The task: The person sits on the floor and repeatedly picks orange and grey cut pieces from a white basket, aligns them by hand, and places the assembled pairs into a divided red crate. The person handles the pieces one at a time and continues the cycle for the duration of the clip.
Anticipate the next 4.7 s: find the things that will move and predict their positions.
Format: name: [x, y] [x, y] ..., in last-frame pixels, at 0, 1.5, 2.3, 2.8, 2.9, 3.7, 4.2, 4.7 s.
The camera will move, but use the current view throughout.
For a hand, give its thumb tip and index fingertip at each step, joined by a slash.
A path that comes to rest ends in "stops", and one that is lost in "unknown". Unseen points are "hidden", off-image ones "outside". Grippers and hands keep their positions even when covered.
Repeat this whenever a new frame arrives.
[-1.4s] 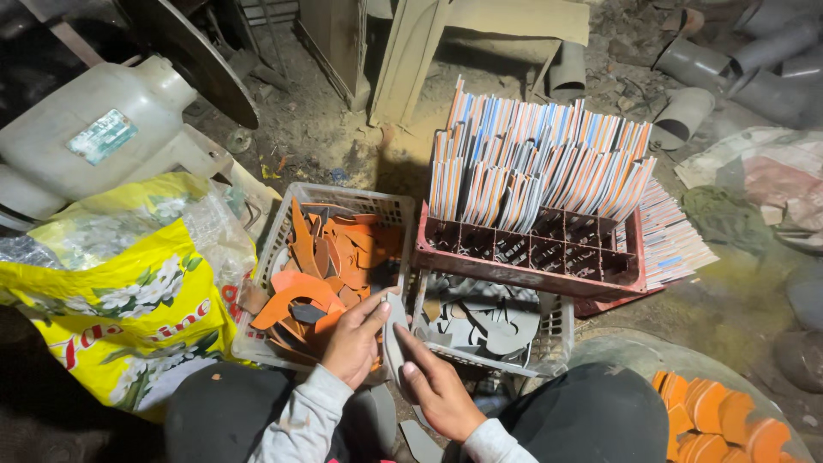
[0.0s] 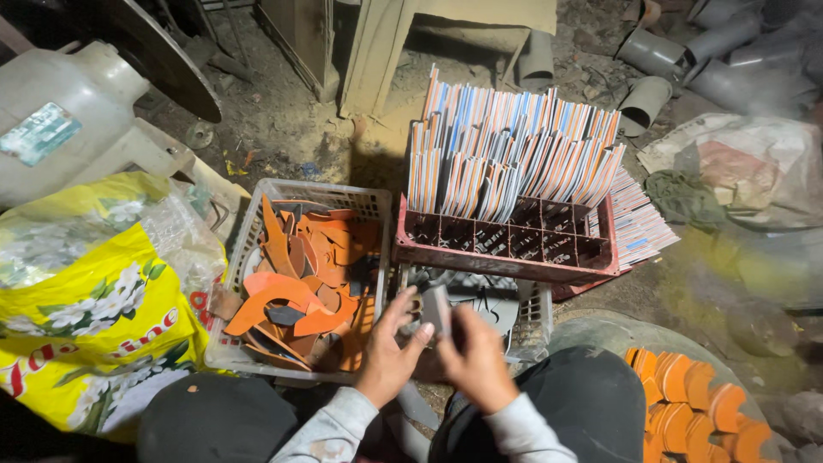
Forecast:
left hand: [425, 329]/[411, 293] [412, 352]/[406, 333] [400, 345]/[396, 326] [402, 349]/[398, 329] [400, 348]/[396, 328] [400, 342]/[393, 327] [397, 344]/[391, 329] [374, 298]/[379, 290]
right hand: [442, 331]/[450, 319] [487, 312]/[499, 306] [477, 284]/[490, 285] [484, 301]/[493, 294] [463, 306]/[473, 293] [466, 311]/[484, 304] [475, 308]/[484, 295] [406, 345]/[407, 339]

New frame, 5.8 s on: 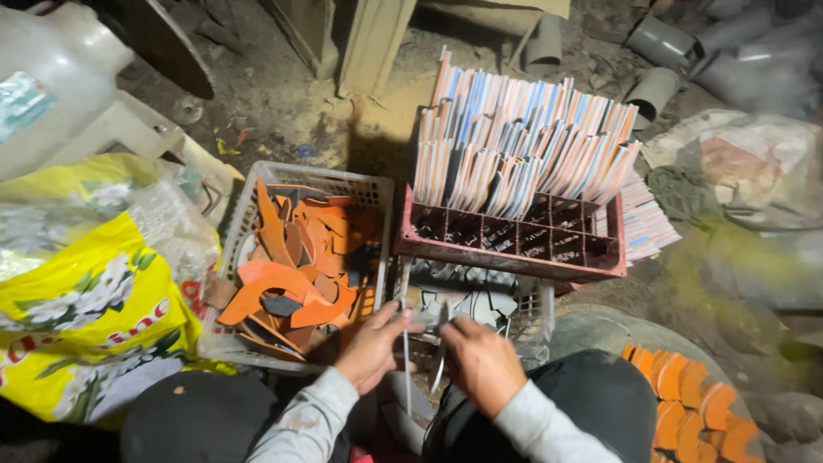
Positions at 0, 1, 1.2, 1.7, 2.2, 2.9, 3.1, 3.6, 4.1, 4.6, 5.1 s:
grey curved piece: [406, 360] [403, 324] [412, 309] [423, 295] [417, 319] [379, 346] [379, 345] [386, 349] [419, 341] [563, 181] hidden
grey curved piece: [441, 350] [407, 325] [417, 310] [451, 296] [432, 327] [385, 348] [385, 345] [392, 349] [423, 339] [567, 182] hidden
orange curved piece: hidden hidden hidden [361, 263] [410, 319] [382, 348] [382, 345] [389, 349] [420, 338] [566, 182] hidden
left hand: [403, 315]/[412, 308] [362, 253]/[353, 230] [361, 262]/[352, 232] [356, 289]/[354, 281] [417, 363]/[414, 349] [360, 320]/[374, 301] [359, 312]/[372, 294] [375, 324]/[374, 288] [432, 350]/[418, 304] [424, 339]/[420, 317] [427, 361]/[423, 338]
right hand: [450, 358]/[448, 338] [420, 336]/[436, 343] [438, 320]/[437, 335] [457, 306]/[450, 300] [431, 344]/[433, 329] [400, 383]/[391, 343] [398, 380]/[385, 339] [396, 406]/[389, 339] [421, 364]/[432, 350] [561, 186]/[579, 179] [548, 235]/[555, 250]

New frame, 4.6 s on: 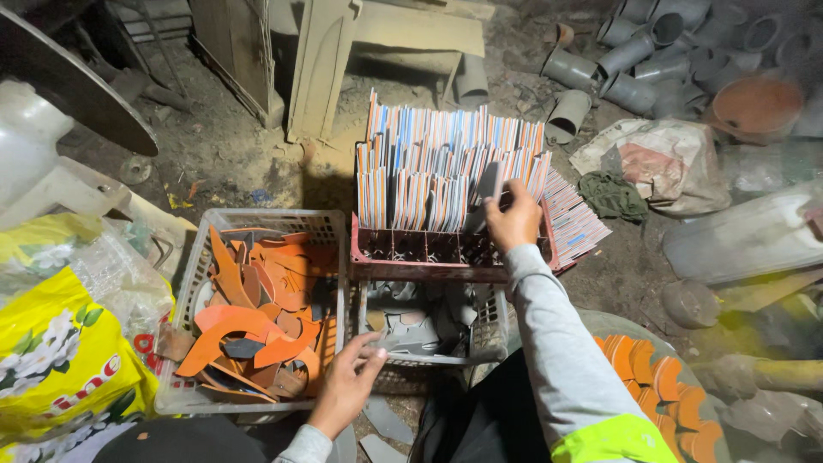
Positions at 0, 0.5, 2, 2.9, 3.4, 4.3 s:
grey curved piece: hidden hidden [379, 339] [383, 389] [380, 385] [369, 351]
grey curved piece: hidden hidden [446, 308] [435, 358] [400, 376] [375, 350]
left hand: [382, 354]/[378, 334] [388, 374]/[384, 355] [339, 332]/[343, 326] [361, 343]/[369, 350] [367, 340]/[379, 345] [305, 261]/[300, 268]
right hand: [486, 197]/[501, 189] [482, 241]/[491, 254] [451, 335]/[440, 320] [437, 323]/[425, 320] [397, 353]/[394, 349] [378, 367]/[373, 355]

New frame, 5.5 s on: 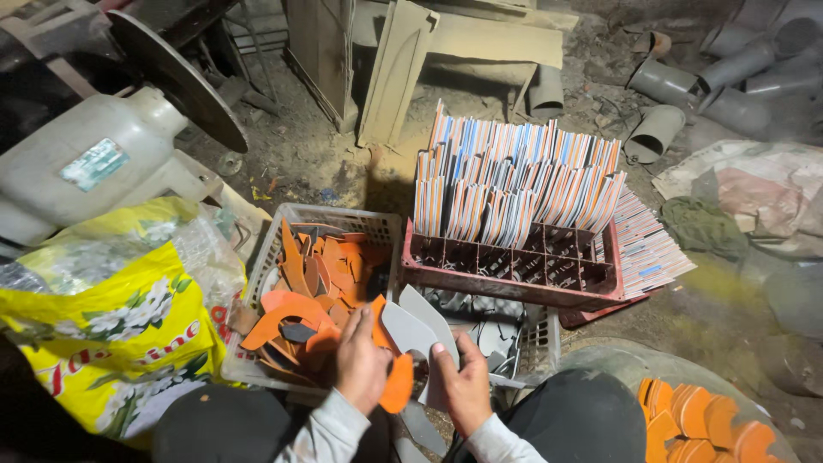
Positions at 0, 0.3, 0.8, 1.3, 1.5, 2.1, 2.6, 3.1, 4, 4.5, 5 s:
grey curved piece: [406, 334] [406, 346] [391, 353] [393, 357] [393, 358] [400, 357] [405, 357] [589, 228] hidden hidden hidden
grey curved piece: [432, 329] [414, 346] [398, 353] [399, 357] [399, 358] [403, 356] [409, 357] [592, 228] hidden hidden hidden
orange curved piece: [392, 358] [406, 352] [394, 353] [397, 357] [396, 358] [402, 356] [406, 357] [591, 228] hidden hidden hidden
left hand: [365, 314]/[375, 307] [380, 329]/[395, 324] [380, 321]/[385, 306] [379, 322]/[387, 305] [382, 324]/[390, 304] [401, 340]/[400, 307] [409, 342]/[404, 314] [415, 348]/[409, 321] [432, 384]/[430, 361] [423, 379]/[421, 358] [417, 379]/[415, 356]
right hand: [436, 345]/[433, 340] [414, 375]/[416, 355] [402, 384]/[398, 345] [400, 409]/[398, 348] [399, 417]/[398, 350] [401, 404]/[406, 351] [403, 389]/[414, 356] [593, 240]/[611, 240] [537, 235]/[552, 239] [466, 326]/[490, 327] [491, 334]/[501, 319]

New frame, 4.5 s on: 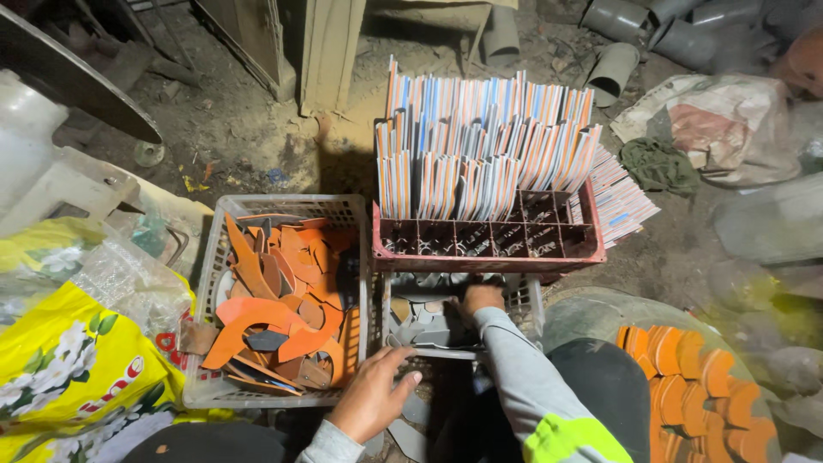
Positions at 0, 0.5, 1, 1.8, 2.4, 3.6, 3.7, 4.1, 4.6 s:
beige curved piece: hidden hidden [439, 347] [396, 372] [437, 388] [388, 351] [391, 348] [400, 333] [405, 317]
grey curved piece: hidden hidden [433, 316] [466, 340] [471, 390] [390, 350] [394, 348] [405, 330] [432, 315]
left hand: [415, 375]/[410, 352] [409, 375]/[403, 349] [405, 342]/[406, 333] [369, 327]/[382, 328] [425, 357]/[442, 363] [311, 270]/[313, 262] [314, 266]/[312, 263] [322, 273]/[331, 268] [357, 366]/[361, 350]
right hand: [449, 301]/[472, 298] [475, 306]/[483, 289] [471, 343]/[451, 340] [507, 321]/[501, 305] [472, 344]/[432, 326] [406, 364]/[393, 342] [409, 365]/[396, 346] [429, 329]/[431, 337] [445, 329]/[417, 322]

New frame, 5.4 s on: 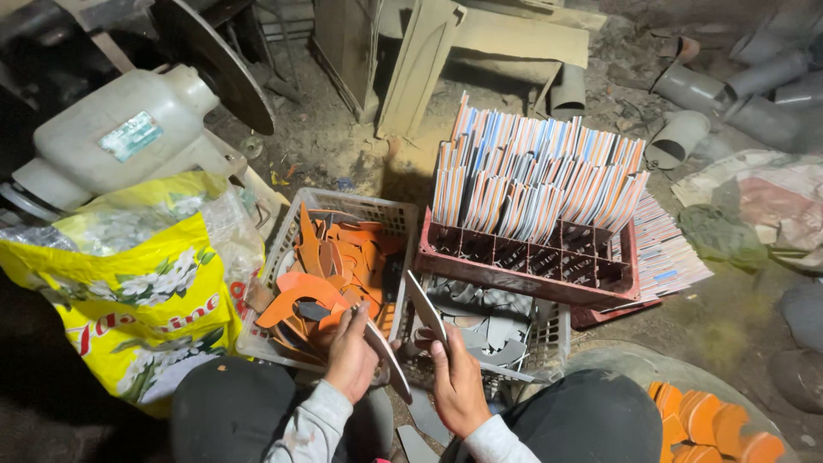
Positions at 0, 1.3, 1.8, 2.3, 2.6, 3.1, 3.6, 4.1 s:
beige curved piece: [383, 352] [387, 341] [401, 333] [586, 249] [579, 210] hidden hidden hidden
grey curved piece: [427, 311] [393, 341] [405, 333] [590, 250] [584, 210] hidden hidden hidden
orange curved piece: [387, 355] [391, 341] [403, 333] [588, 250] [583, 210] hidden hidden hidden
left hand: [361, 310]/[370, 307] [374, 302]/[382, 285] [408, 328]/[404, 294] [422, 334]/[414, 306] [429, 347]/[429, 329] [435, 370]/[434, 355] [431, 378]/[428, 362] [423, 368]/[420, 346]
right hand: [436, 343]/[430, 324] [397, 398]/[393, 330] [406, 369]/[414, 332] [590, 255]/[603, 261] [574, 216]/[590, 213] [550, 228]/[573, 234] [496, 310]/[512, 316] [491, 320]/[508, 323]

